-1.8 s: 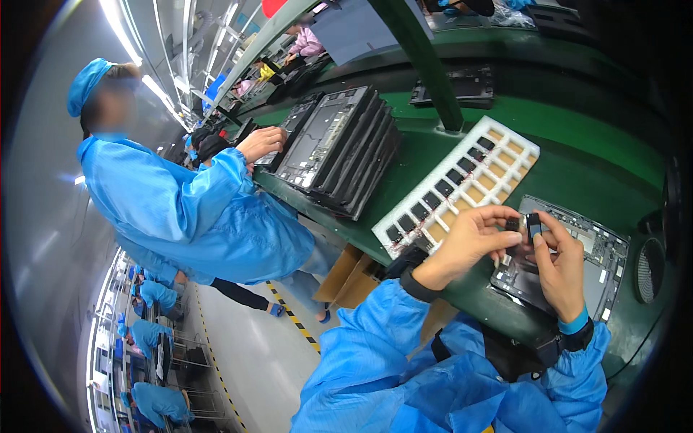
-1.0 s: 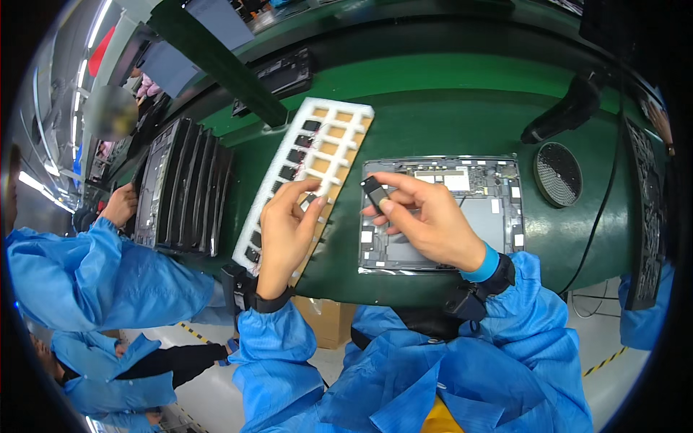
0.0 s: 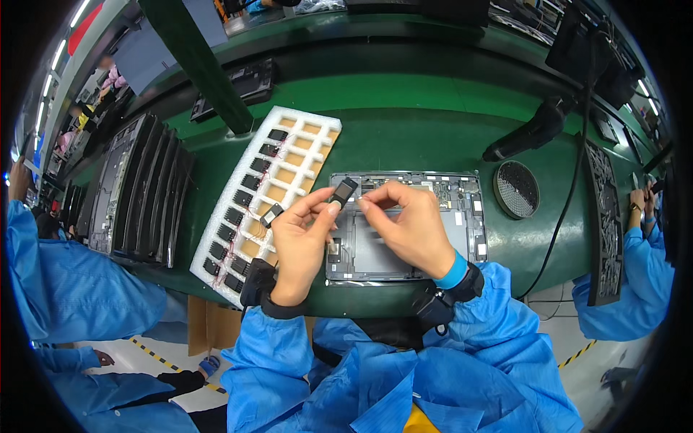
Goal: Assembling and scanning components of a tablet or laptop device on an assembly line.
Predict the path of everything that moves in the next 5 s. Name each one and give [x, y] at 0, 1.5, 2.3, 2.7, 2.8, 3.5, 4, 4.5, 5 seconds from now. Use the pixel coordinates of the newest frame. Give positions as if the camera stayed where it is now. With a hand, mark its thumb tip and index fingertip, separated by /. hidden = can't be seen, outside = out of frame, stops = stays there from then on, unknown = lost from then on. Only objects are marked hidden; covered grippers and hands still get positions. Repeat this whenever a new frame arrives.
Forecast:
small black speaker module: [343, 193] [336, 206] [334, 209] [329, 212] [335, 212] [335, 206] hidden hidden hidden
left hand: [339, 209]/[333, 188] [322, 204]/[325, 193] [321, 201]/[323, 188] [319, 201]/[320, 187] [320, 201]/[321, 187] [339, 215]/[326, 185] [336, 215]/[325, 185] [337, 208]/[323, 170] [335, 209]/[328, 171]
right hand: [367, 203]/[369, 200] [342, 197]/[341, 186] [344, 194]/[345, 193] [345, 198]/[346, 194] [344, 197]/[345, 195] [352, 200]/[353, 193] [347, 201]/[351, 196] [384, 212]/[382, 205] [371, 202]/[370, 199]

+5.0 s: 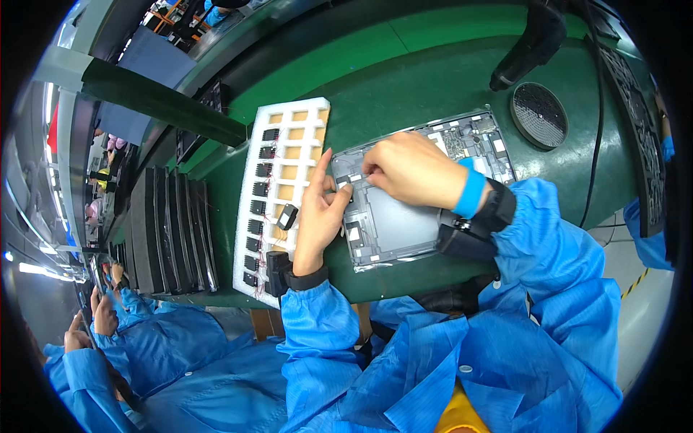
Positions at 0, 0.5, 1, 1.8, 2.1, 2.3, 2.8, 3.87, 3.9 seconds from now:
black corded electric screwdriver: [530, 49] [530, 49] [530, 47] [588, 63] [584, 70] [583, 71] [580, 70] [472, 74] [446, 78]
left hand: [347, 190]/[329, 154] [353, 191]/[330, 151] [361, 195]/[346, 155] [360, 204]/[338, 162] [358, 204]/[334, 164] [357, 204]/[332, 164] [358, 204]/[333, 163] [378, 204]/[362, 162] [378, 204]/[363, 163]
right hand: [378, 175]/[377, 171] [366, 179]/[365, 174] [504, 65]/[527, 46] [552, 46]/[548, 44] [549, 60]/[548, 54] [549, 64]/[550, 59] [546, 65]/[547, 59] [430, 88]/[415, 49] [393, 109]/[383, 68]

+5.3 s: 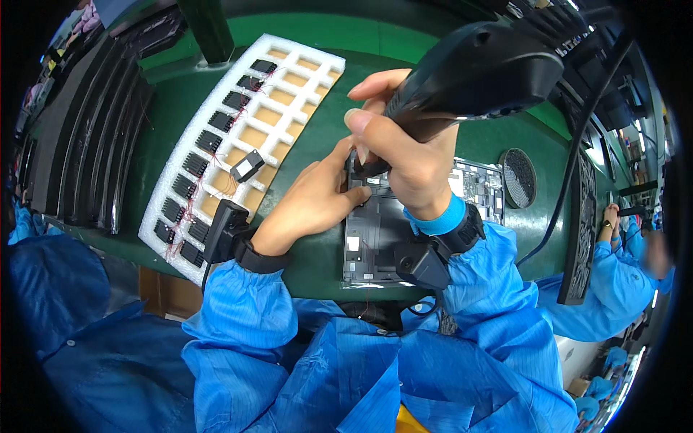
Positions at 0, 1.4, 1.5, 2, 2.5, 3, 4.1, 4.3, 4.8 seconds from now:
black corded electric screwdriver: [449, 95] [585, 182] [585, 183] [581, 179] [585, 182] [561, 155] [478, 125] [476, 125] [475, 137]
left hand: [363, 194]/[356, 145] [346, 182]/[333, 140] [346, 182]/[333, 140] [344, 182]/[334, 141] [346, 182]/[339, 143] [374, 177]/[360, 155] [364, 174]/[365, 147] stops
right hand: [354, 120]/[357, 89] [564, 162]/[564, 156] [563, 162]/[563, 156] [558, 160]/[560, 153] [567, 161]/[569, 156] [521, 144]/[511, 110] [381, 150]/[388, 114] [379, 151]/[385, 115] [362, 166]/[355, 103]

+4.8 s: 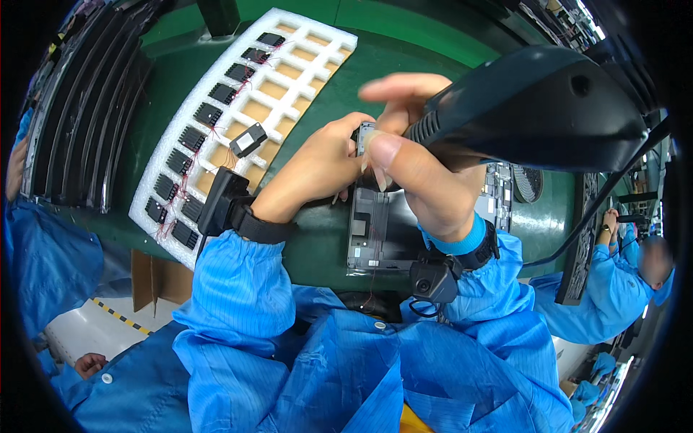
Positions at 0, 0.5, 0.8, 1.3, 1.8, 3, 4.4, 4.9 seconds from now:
open gray tablet chassis: [427, 208] [427, 208] [427, 208] [420, 208] [419, 214] [410, 208] [419, 199] [473, 88]
small black speaker module: hidden hidden hidden [348, 168] [347, 178] hidden [360, 155] [400, 7]
black corded electric screwdriver: [504, 119] [503, 118] [508, 89] [610, 179] [604, 190] [602, 170] [566, 193] [566, 193]
left hand: [374, 159]/[377, 132] [369, 156]/[374, 130] [366, 157]/[368, 142] [360, 190]/[336, 174] [358, 210]/[333, 195] [339, 218]/[316, 198] [372, 235]/[334, 170] [409, 53]/[385, 20]
right hand: [382, 140]/[374, 73] [363, 141]/[361, 76] [388, 112]/[395, 42] [601, 168]/[595, 137] [594, 186]/[590, 157] [563, 162]/[569, 158] [488, 226]/[484, 218] [489, 247]/[490, 232]

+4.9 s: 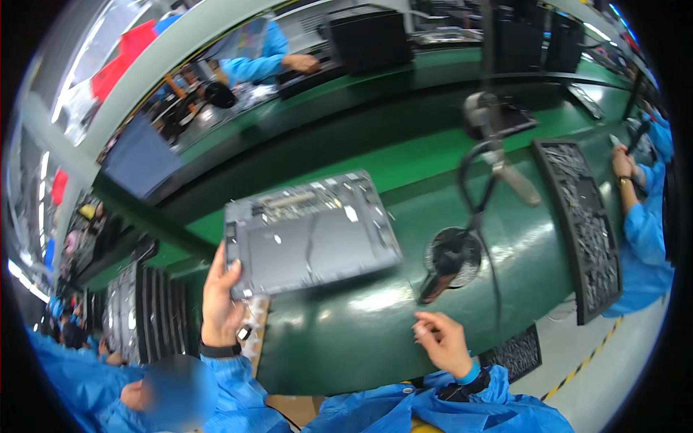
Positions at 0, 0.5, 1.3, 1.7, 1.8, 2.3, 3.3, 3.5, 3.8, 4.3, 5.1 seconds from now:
open gray tablet chassis: [310, 235] [315, 156] stops
small black speaker module: [244, 333] [237, 328] [229, 321] [263, 289] [287, 278] [298, 277] [296, 278] [297, 278] [301, 281] [237, 291] [235, 284]
left hand: [241, 262]/[237, 237] [273, 163]/[274, 160] [239, 324]/[229, 313] [268, 295]/[263, 285] [284, 285]/[281, 275] [296, 282]/[296, 273] [296, 281]/[295, 270] [298, 283]/[295, 272] [300, 285]/[296, 274] [245, 297]/[235, 286] [239, 291]/[234, 282]
right hand: [417, 330]/[416, 316] [404, 331]/[403, 322] [341, 324]/[339, 311] [294, 286]/[293, 277] [296, 286]/[295, 272] [305, 289]/[301, 274] [302, 288]/[301, 274] [304, 285]/[303, 275] [310, 281]/[307, 277] [309, 282]/[305, 277] [290, 288]/[292, 283]

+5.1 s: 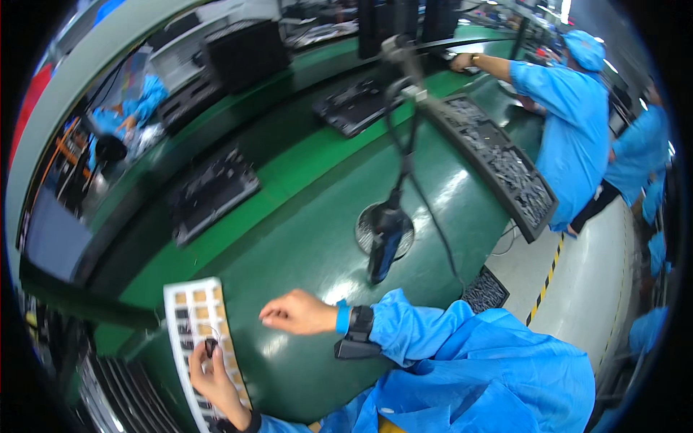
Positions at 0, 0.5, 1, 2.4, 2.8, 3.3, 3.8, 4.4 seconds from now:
small black speaker module: [211, 347] [247, 334] hidden hidden hidden hidden hidden hidden
left hand: [216, 353]/[206, 346] [255, 335]/[244, 327] [251, 334]/[236, 330] [212, 374]/[200, 376] [214, 374]/[201, 370] [220, 375]/[200, 370] [213, 374]/[195, 367] [212, 359]/[200, 356]
right hand: [267, 325]/[264, 319] [259, 334]/[253, 323] [260, 337]/[264, 335] [258, 329]/[258, 326] stops

